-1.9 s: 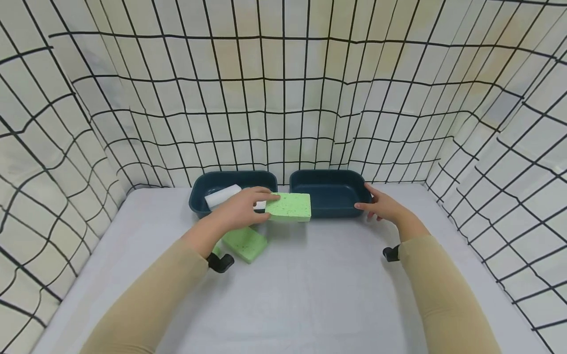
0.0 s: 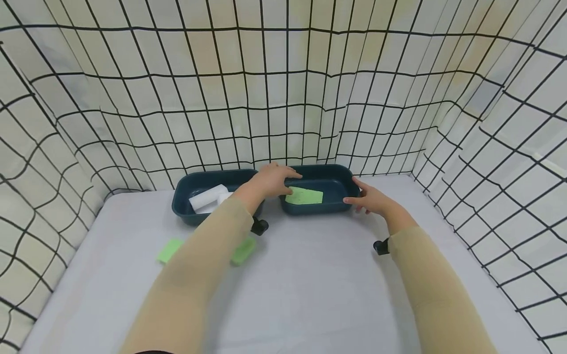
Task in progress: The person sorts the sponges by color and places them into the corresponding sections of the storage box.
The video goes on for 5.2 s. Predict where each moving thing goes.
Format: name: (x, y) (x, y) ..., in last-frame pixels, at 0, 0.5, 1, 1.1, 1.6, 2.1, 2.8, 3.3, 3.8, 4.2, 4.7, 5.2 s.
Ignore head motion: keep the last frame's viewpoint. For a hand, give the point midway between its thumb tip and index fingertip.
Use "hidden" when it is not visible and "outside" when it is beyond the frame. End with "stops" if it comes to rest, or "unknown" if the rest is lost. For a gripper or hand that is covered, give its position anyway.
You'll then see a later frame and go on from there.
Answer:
green sponge: (243, 251) (243, 251) (243, 251) (243, 251) (226, 250) (228, 248) (228, 249) (229, 248) (228, 247) (232, 244) (252, 224) (285, 198)
left hand: (287, 185) (267, 199) (232, 227) (225, 231) (217, 243) (220, 242) (217, 243) (214, 243) (213, 242) (215, 238) (233, 219) (264, 196)

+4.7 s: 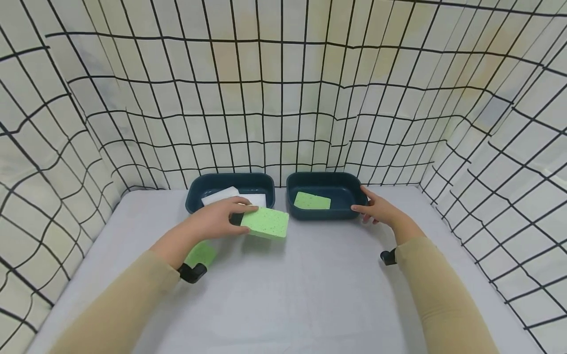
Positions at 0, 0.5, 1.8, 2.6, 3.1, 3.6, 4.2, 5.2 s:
green sponge: (265, 223) (296, 200) (336, 199) stops
left hand: (245, 219) (275, 198) (320, 195) (311, 190) (296, 198) (263, 208) (196, 230) (180, 250)

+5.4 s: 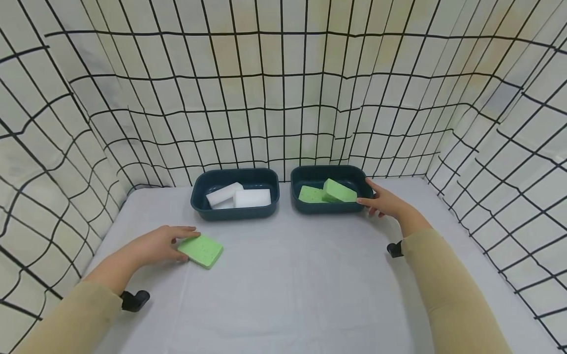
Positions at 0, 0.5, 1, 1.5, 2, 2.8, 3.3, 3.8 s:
green sponge: (201, 250) (202, 250) (205, 249) (224, 236) (264, 207) (307, 185) (310, 186) (317, 186)
left hand: (187, 246) (186, 248) (188, 246) (204, 232) (240, 206) (282, 182) (288, 182) (295, 180)

